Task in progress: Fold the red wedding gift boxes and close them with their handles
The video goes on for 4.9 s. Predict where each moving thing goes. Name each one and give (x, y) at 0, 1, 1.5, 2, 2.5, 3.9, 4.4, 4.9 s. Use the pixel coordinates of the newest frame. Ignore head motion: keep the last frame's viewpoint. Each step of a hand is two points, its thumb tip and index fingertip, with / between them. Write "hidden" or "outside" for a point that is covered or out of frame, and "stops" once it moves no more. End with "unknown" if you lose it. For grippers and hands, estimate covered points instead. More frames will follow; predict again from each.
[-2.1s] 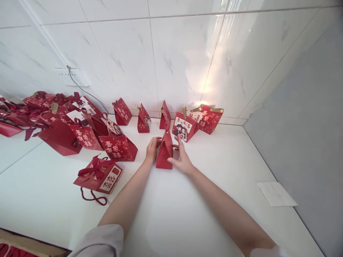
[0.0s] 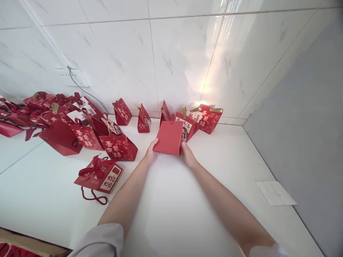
plain red gift box with window: (169, 138) (164, 138) (165, 138) (169, 137) (167, 140) (166, 139) (161, 137) (161, 137)
left hand: (157, 139)/(164, 138) (154, 138)/(165, 138) (155, 138)/(164, 138) (163, 144)/(161, 133) (163, 143)/(166, 134) (159, 142)/(164, 134) (145, 138)/(169, 137) (149, 137)/(169, 137)

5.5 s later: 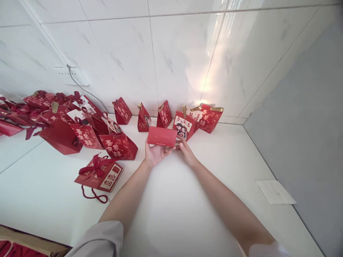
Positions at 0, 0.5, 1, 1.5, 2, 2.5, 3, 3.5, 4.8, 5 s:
plain red gift box with window: (162, 137) (171, 146) (172, 147) (158, 139) (172, 148) (172, 149) (169, 156) (174, 160) (179, 160) (178, 160)
left hand: (151, 137)/(169, 137) (161, 144)/(164, 139) (157, 140)/(161, 136) (145, 137)/(152, 133) (165, 144)/(166, 143) (162, 138)/(165, 135) (169, 143)/(169, 146) (177, 153)/(173, 155) (175, 151)/(176, 151) (174, 151)/(176, 152)
right hand: (180, 143)/(177, 135) (179, 144)/(176, 138) (189, 141)/(177, 136) (187, 140)/(180, 135) unknown

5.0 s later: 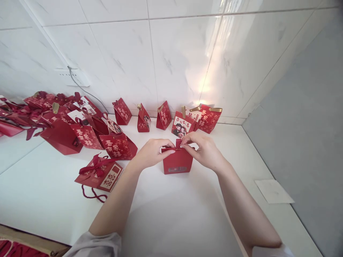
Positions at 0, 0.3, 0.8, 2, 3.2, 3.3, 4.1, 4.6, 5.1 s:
left hand: (173, 150)/(175, 152) (177, 151)/(177, 152) (174, 150)/(175, 154) (174, 147)/(170, 154) (173, 150)/(173, 154) (173, 150)/(172, 155) (181, 150)/(177, 153) (179, 152)/(179, 153) (180, 154)/(177, 155)
right hand: (185, 145)/(184, 146) (184, 149)/(183, 147) (185, 148)/(183, 152) (182, 147)/(180, 147) (181, 149)/(181, 149) (181, 149)/(182, 151) (189, 151)/(175, 138) (191, 153)/(188, 151) (187, 147)/(181, 144)

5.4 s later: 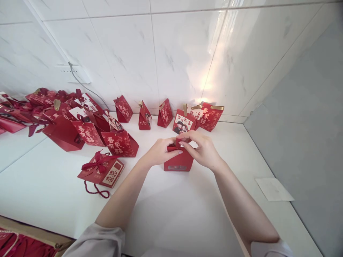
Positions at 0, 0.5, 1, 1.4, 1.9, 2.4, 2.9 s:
plain red gift box with window: (178, 158) (178, 158) (172, 153) (169, 153) (158, 140) (159, 143) (165, 139)
left hand: (182, 151)/(183, 148) (175, 146)/(175, 149) (165, 144)/(167, 145) (156, 143)/(156, 144) (144, 135)/(145, 136) (160, 137)/(154, 120) (171, 155)/(157, 132)
right hand: (184, 142)/(179, 139) (181, 147)/(184, 150) (184, 145)/(179, 143) (187, 154)/(181, 149) (176, 148)/(174, 149) (176, 149)/(174, 149) (175, 150)/(173, 146)

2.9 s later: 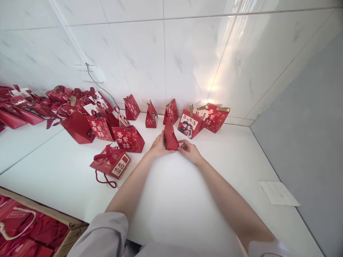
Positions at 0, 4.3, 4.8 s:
plain red gift box with window: (170, 137) outside outside
right hand: (179, 148)/(178, 143) (182, 152)/(183, 151) (180, 152)/(181, 151)

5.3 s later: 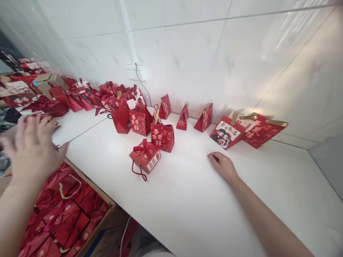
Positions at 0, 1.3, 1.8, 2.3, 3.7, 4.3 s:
red gift box with gold characters: (162, 137) (166, 135) (210, 148) (219, 158) stops
red gift bag with bow and cord handles: (145, 156) (143, 142) (141, 136) stops
left hand: (85, 138)/(72, 121) (169, 126)/(169, 122) (218, 140)/(214, 139) (225, 150)/(223, 150) (220, 147)/(219, 149) (218, 149)/(219, 148)
right hand: (212, 156)/(209, 157) (214, 154)/(210, 155) (252, 126)/(242, 127) (232, 143)/(228, 142) (230, 147)/(232, 153) (232, 145)/(225, 127)

